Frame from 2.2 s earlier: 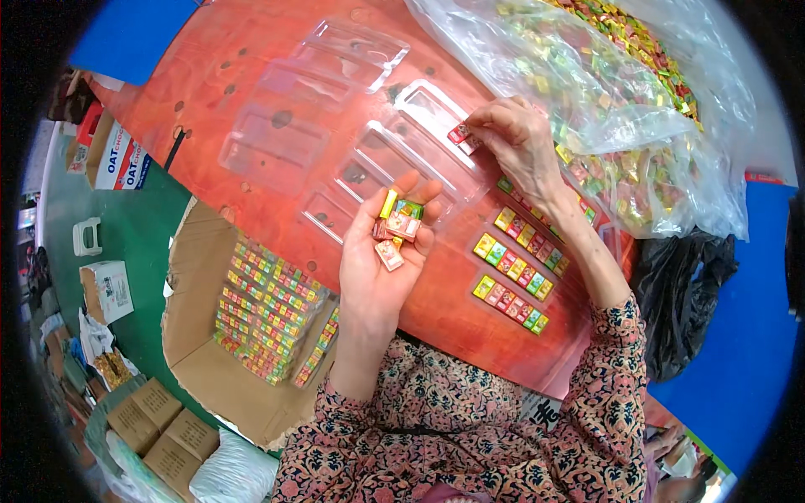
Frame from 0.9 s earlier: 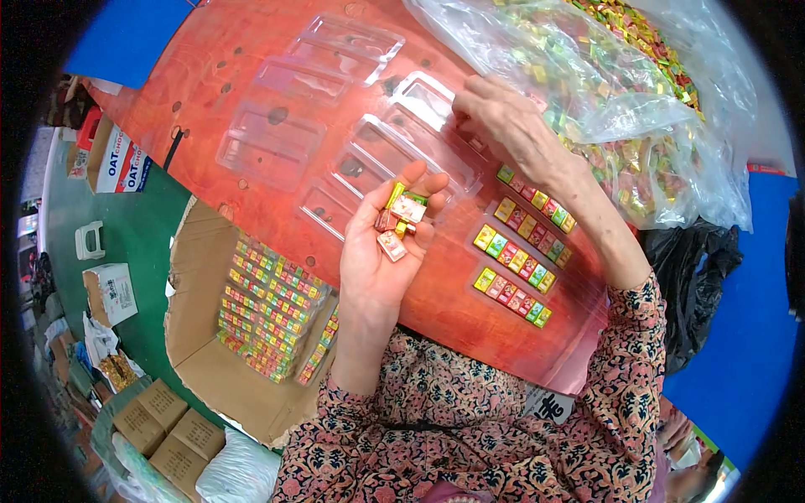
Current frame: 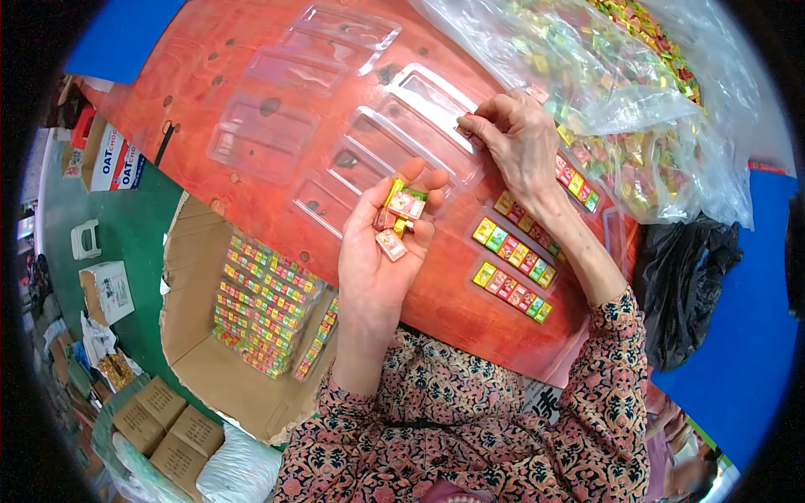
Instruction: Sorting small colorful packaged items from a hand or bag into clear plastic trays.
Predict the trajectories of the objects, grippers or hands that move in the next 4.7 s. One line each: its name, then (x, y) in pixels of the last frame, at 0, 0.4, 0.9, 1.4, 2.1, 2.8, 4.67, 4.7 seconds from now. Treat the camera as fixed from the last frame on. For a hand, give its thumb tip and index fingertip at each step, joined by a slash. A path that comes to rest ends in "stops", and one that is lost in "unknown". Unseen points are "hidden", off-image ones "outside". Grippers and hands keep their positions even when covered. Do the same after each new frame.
handful of wrapped candies: (398, 218) (401, 215) (398, 212) (395, 210) (412, 210) (421, 226) stops
clear plastic tray: (435, 107) (435, 107) (435, 107) (435, 107) (435, 107) (435, 107) (431, 89) (434, 90)
red wrapped candy: (464, 123) (465, 123) (453, 117) (446, 112) (446, 112) (446, 112) (437, 97) (438, 97)
pink wrapped candy: hidden (478, 133) (465, 127) (462, 124) (452, 113) stops
green wrapped candy: (416, 195) (420, 194) (419, 190) (414, 188) (432, 190) hidden (447, 133) (460, 120)
yellow wrapped candy: (394, 191) (402, 190) (402, 185) (393, 186) (410, 185) hidden (442, 106) (443, 105)
left hand: (380, 180)/(416, 160) (382, 179)/(420, 162) (379, 175)/(419, 156) (378, 173)/(417, 155) (384, 172)/(427, 149) (407, 190)/(443, 169) stops
right hand: (477, 115)/(484, 114) (496, 130)/(499, 120) (477, 133)/(474, 117) (477, 130)/(480, 109) (448, 195)/(438, 174) (486, 123)/(481, 113) (450, 122)/(453, 121) (450, 103)/(453, 101)

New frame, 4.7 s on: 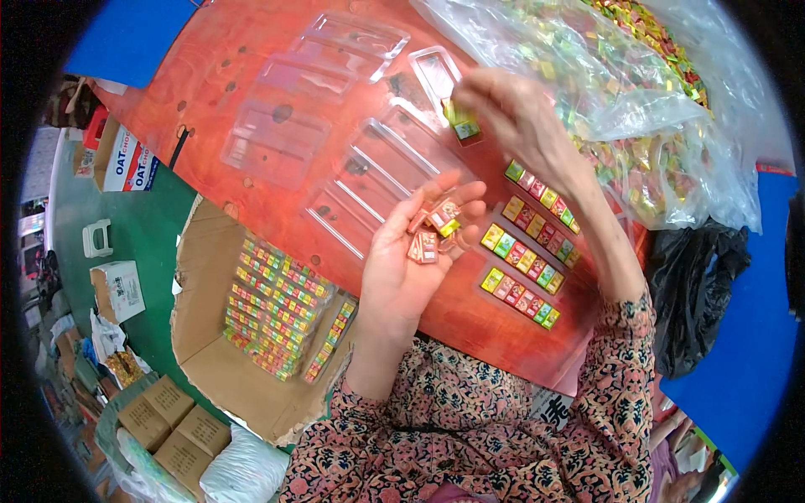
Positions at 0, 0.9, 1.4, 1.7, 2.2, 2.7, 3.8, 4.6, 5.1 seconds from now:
handful of wrapped candies: (433, 230) (422, 209) (422, 215) (416, 219) (419, 223) (417, 225) (431, 225) (432, 240) (426, 233)
yellow wrapped candy: (450, 112) (437, 162) (462, 84) (446, 91) (447, 95) (441, 85) stops
red wrapped candy: hidden hidden hidden hidden hidden hidden (442, 201) (466, 69) (437, 68)
yellow wrapped candy: (449, 228) (433, 211) (435, 216) (428, 218) (432, 222) (432, 225) (447, 219) (444, 231) (450, 219)
left hand: (416, 191)/(453, 176) (398, 170)/(419, 165) (400, 174)/(424, 166) (395, 178)/(418, 173) (398, 186)/(419, 180) (397, 189)/(420, 181) (402, 192)/(439, 168) (416, 207)/(438, 195) (394, 202)/(438, 182)
right hand: (461, 110)/(463, 108) (443, 162)/(447, 151) (471, 77)/(470, 73) (456, 79)/(461, 78) (463, 91)/(465, 85) (475, 118)/(470, 102) (458, 176)/(456, 165) (475, 70)/(473, 64) (442, 65)/(438, 55)

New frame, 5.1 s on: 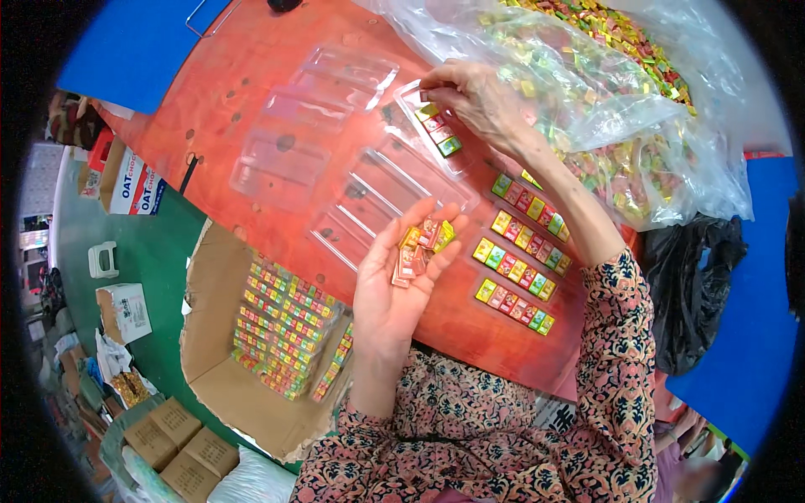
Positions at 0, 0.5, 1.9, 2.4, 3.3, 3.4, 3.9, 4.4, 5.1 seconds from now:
handful of wrapped candies: (421, 249) (414, 251) (377, 250) (379, 257) (399, 250) (387, 256) (382, 253) (383, 255) (393, 250)
green wrapped candy: hidden hidden hidden hidden (464, 50) (427, 87) (418, 107) stops
yellow wrapped candy: (443, 235) (433, 234) (382, 250) (386, 256) (406, 249) (396, 254) (388, 253) (390, 254) (410, 246)
left hand: (391, 222)/(430, 202) (389, 223)/(424, 204) (365, 221)/(383, 214) (367, 225)/(385, 219) (383, 221)/(401, 214) (377, 223)/(395, 216) (369, 224)/(387, 216) (371, 222)/(388, 214) (373, 221)/(405, 203)
right hand: (430, 92)/(426, 83) (421, 103)/(416, 95) (652, 60)/(648, 51) (646, 58)/(645, 54) (480, 49)/(469, 41) (443, 79)/(435, 74) (424, 86)/(420, 83) (416, 91)/(419, 85) (420, 92)/(414, 88)

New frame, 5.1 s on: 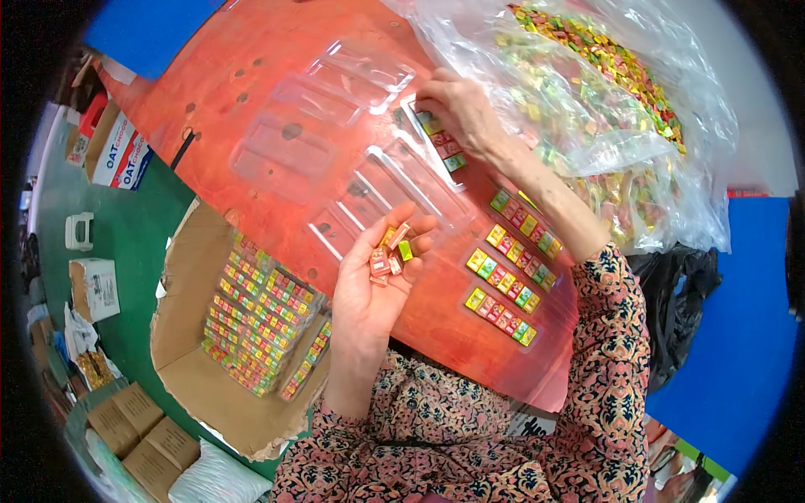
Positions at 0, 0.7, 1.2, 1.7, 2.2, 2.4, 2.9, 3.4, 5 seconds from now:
handful of wrapped candies: (389, 253) (405, 252) (401, 259) (412, 266) (426, 265) (417, 262) (411, 263) stops
red wrapped candy: hidden hidden hidden hidden hidden (595, 87) (455, 171) (456, 173) (465, 189)
yellow wrapped candy: (405, 250) (431, 240) (422, 248) (419, 268) (437, 266) (430, 264) (421, 265) stops
left hand: (371, 222)/(404, 208) (372, 219)/(421, 201) (377, 228)/(418, 209) (405, 236)/(432, 225) (413, 240)/(444, 223) (400, 235)/(435, 215) (385, 235)/(427, 214) (378, 230)/(421, 213) (374, 225)/(422, 205)
right hand: (426, 102)/(421, 97) (524, 138)/(527, 125) (584, 109)/(582, 97) (649, 94)/(647, 91) (657, 83)/(658, 77) (605, 98)/(601, 83) (464, 170)/(466, 164) (471, 166)/(470, 159) (475, 177)/(467, 169)

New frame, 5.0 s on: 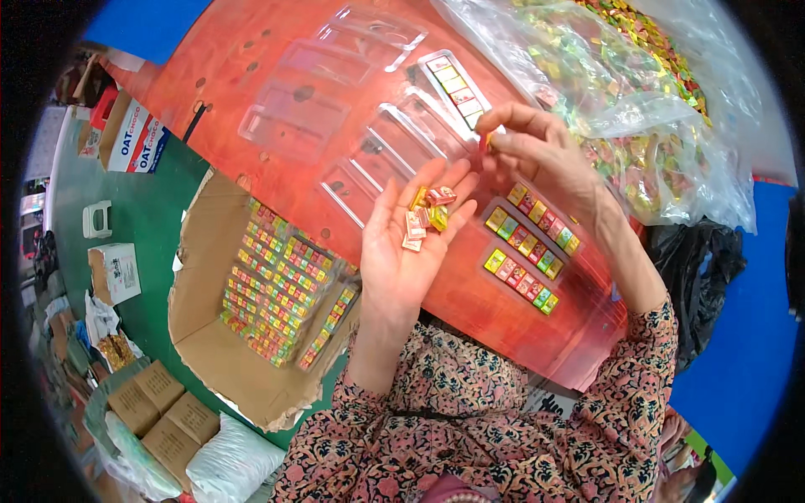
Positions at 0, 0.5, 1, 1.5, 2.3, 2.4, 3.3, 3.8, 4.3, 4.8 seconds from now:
handful of wrapped candies: (426, 214) (445, 226) (435, 227) (439, 223) (435, 222) (437, 223) (431, 221) (425, 210) (421, 226) (359, 240)
red wrapped candy: (485, 142) (478, 154) (472, 166) (459, 199) (456, 209) (457, 209) (449, 209) hidden hidden hidden
yellow wrapped candy: (438, 219) (462, 228) (450, 230) (455, 224) (487, 162) (492, 136) (480, 140) (485, 138) (491, 136) (478, 135)
left hand: (390, 180)/(441, 160) (421, 191)/(466, 174) (407, 190)/(455, 172) (400, 188)/(450, 165) (400, 190)/(450, 172) (402, 192)/(450, 174) (404, 190)/(444, 174) (451, 190)/(453, 180) (407, 195)/(423, 187) (331, 210)/(362, 196)
right hand: (495, 129)/(486, 123) (488, 194)/(484, 178) (488, 173)/(487, 162) (472, 204)/(474, 196) (504, 161)/(496, 159) (504, 135)/(505, 131) (491, 133)/(491, 137) (472, 207)/(472, 188) (501, 132)/(508, 133) (487, 135)/(498, 133)

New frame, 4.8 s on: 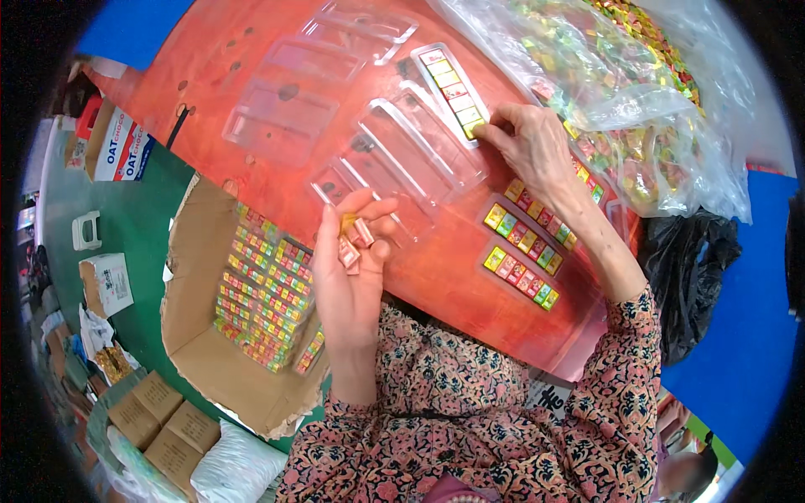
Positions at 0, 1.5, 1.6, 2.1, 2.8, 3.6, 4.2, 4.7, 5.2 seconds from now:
handful of wrapped candies: (355, 241) (388, 105) (409, 99) (422, 118) (439, 143) (395, 133) (385, 123) (393, 126) (377, 127)
red wrapped candy: hidden (446, 149) (443, 150) (446, 155) (462, 158) stops
red wrapped candy: hidden (418, 106) (431, 107) hidden hidden (418, 129) hidden hidden hidden
left hand: (324, 212)/(357, 195) (418, 108)/(414, 102) (427, 106)/(422, 102) (421, 110)/(409, 103) (449, 152)/(425, 152) (410, 136)/(402, 132) (414, 116)/(401, 124) (388, 87)/(423, 96) (372, 92)/(409, 96)
right hand: (484, 128)/(495, 126) (455, 130)/(458, 132) (450, 135)/(454, 133) (449, 142)/(459, 137) (480, 121)/(462, 126) (431, 139)/(436, 124) (438, 139)/(436, 134) (655, 16)/(649, 16) (616, 20)/(623, 17)

